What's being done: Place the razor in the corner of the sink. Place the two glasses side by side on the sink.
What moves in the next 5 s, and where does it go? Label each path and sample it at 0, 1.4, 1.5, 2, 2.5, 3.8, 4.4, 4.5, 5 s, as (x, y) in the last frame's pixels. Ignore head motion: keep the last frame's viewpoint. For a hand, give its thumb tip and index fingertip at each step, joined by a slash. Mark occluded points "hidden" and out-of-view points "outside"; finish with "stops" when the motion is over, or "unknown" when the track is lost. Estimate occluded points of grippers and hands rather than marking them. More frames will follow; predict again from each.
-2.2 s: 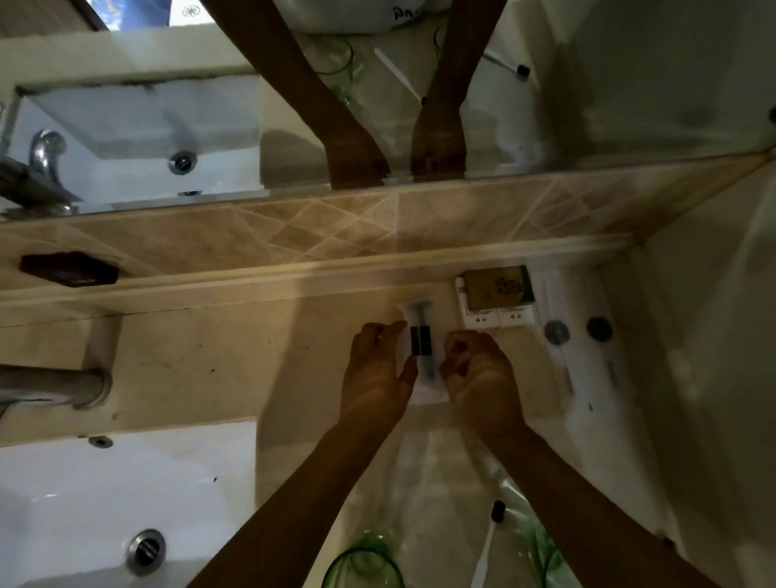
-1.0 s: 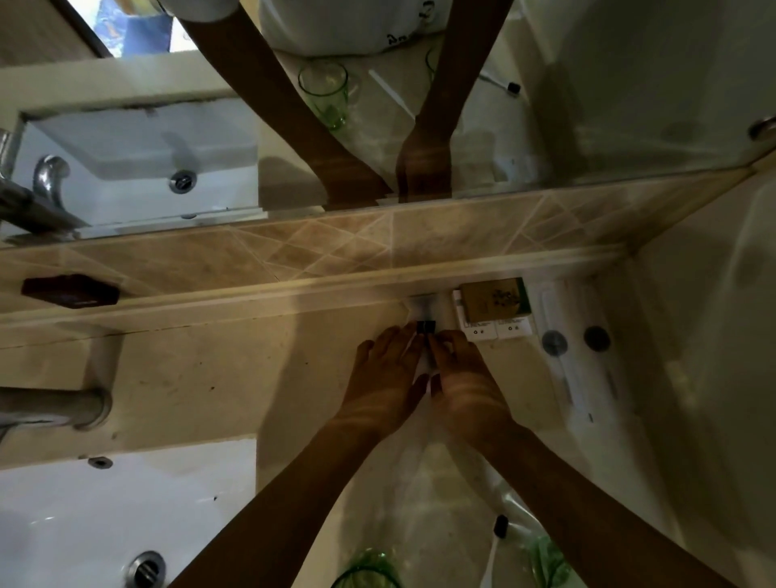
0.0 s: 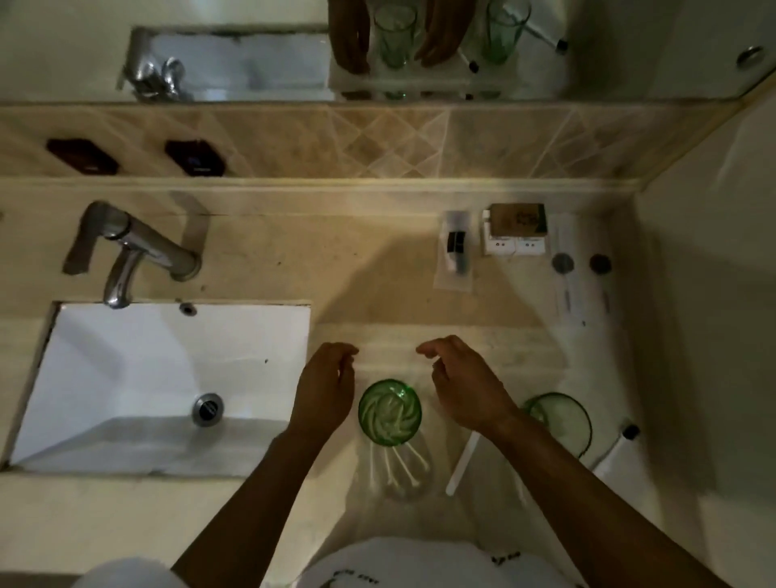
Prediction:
green glass tumbler: (389, 412) (381, 332) (382, 308) (391, 237) (398, 216) stops
green glass tumbler: (554, 424) (554, 424) (554, 424) (554, 424) (554, 424) (554, 424) (494, 370) (450, 345) (352, 289)
left hand: (343, 368)/(353, 357) (354, 369)/(355, 337) (354, 345)/(357, 315) (361, 272)/(366, 236) (374, 257)/(374, 222) (498, 425)/(518, 398) (454, 398)/(461, 358) (423, 377)/(424, 341) (338, 332)/(324, 293)
right hand: (441, 368)/(419, 353) (395, 369)/(399, 334) (393, 346)/(398, 315) (401, 268)/(407, 243) (402, 249)/(413, 225) (593, 470)/(597, 425) (503, 400)/(517, 351) (471, 377)/(481, 329) (377, 316)/(373, 275)

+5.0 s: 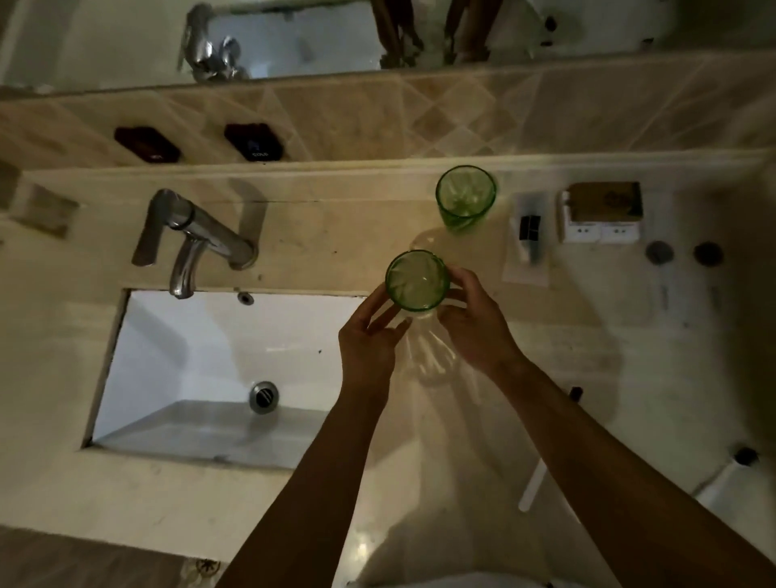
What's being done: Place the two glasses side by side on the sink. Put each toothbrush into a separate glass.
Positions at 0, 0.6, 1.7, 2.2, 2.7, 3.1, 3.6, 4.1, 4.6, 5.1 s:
green glass tumbler: (417, 281) (395, 221) (384, 199) stops
white toothbrush with black bristles: (718, 483) (718, 483) (718, 483) (718, 483) (693, 501) (683, 494) (622, 404) (531, 239) (532, 139) (501, 174)
left hand: (402, 327)/(387, 285) (374, 265)/(366, 219) (363, 252)/(345, 215) (461, 350)/(464, 314) (504, 411)/(507, 369) (513, 423)/(512, 375) (484, 400)/(481, 358) (426, 318)/(408, 276) (434, 276)/(404, 244) (430, 278)/(404, 246)
right hand: (445, 311)/(440, 267) (412, 255)/(421, 211) (406, 252)/(422, 215) (572, 392)/(565, 381) (706, 480)/(719, 486) (687, 475)/(700, 479) (619, 373)/(621, 382) (531, 240)/(533, 235) (531, 142)/(527, 146) (498, 177)/(497, 180)

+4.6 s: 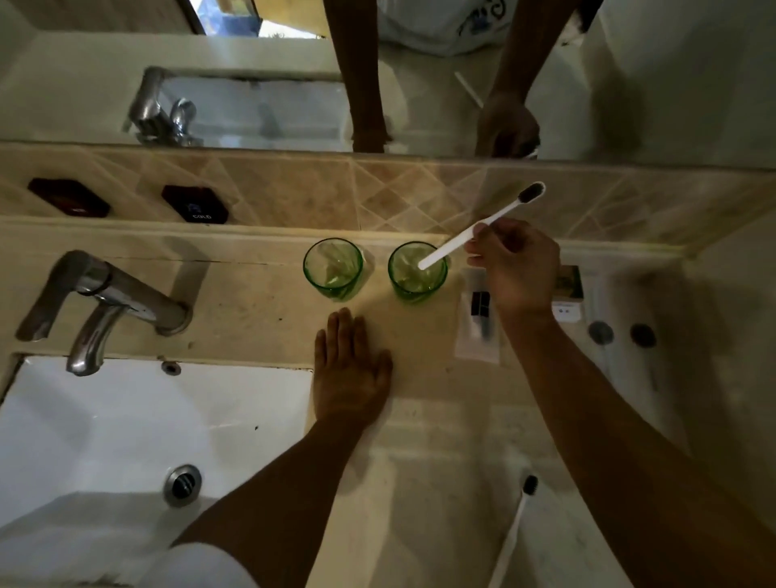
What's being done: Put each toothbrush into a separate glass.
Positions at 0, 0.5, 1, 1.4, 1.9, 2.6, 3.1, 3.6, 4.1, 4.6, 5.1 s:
white toothbrush with black bristles: (480, 227) (452, 254) stops
white toothbrush with black bristles: (510, 539) (510, 539) (510, 539) (510, 539) (510, 539) (510, 539) (510, 539) (499, 529) (421, 305) (373, 229) (364, 257)
right hand: (479, 230)/(476, 233) (449, 256)/(448, 259) (444, 252)/(443, 259) (442, 251)/(441, 257) (439, 249)/(438, 256) (481, 314)/(482, 314) (536, 515)/(543, 533) (491, 512)/(497, 514) (418, 305)/(422, 310) (373, 229)/(372, 238) (360, 255)/(359, 275)

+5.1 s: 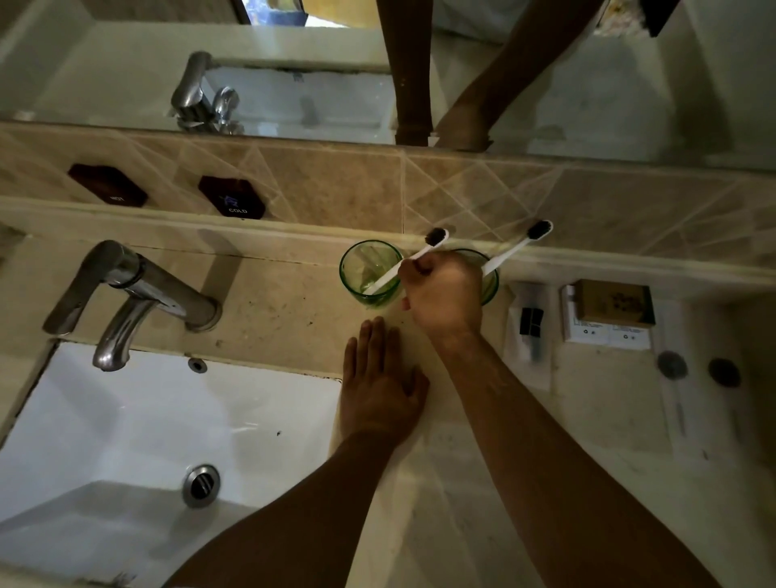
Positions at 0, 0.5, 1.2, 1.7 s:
right hand: (402, 259)/(399, 281) (405, 245)/(401, 270) (406, 238)/(401, 265) (435, 256)/(430, 280)

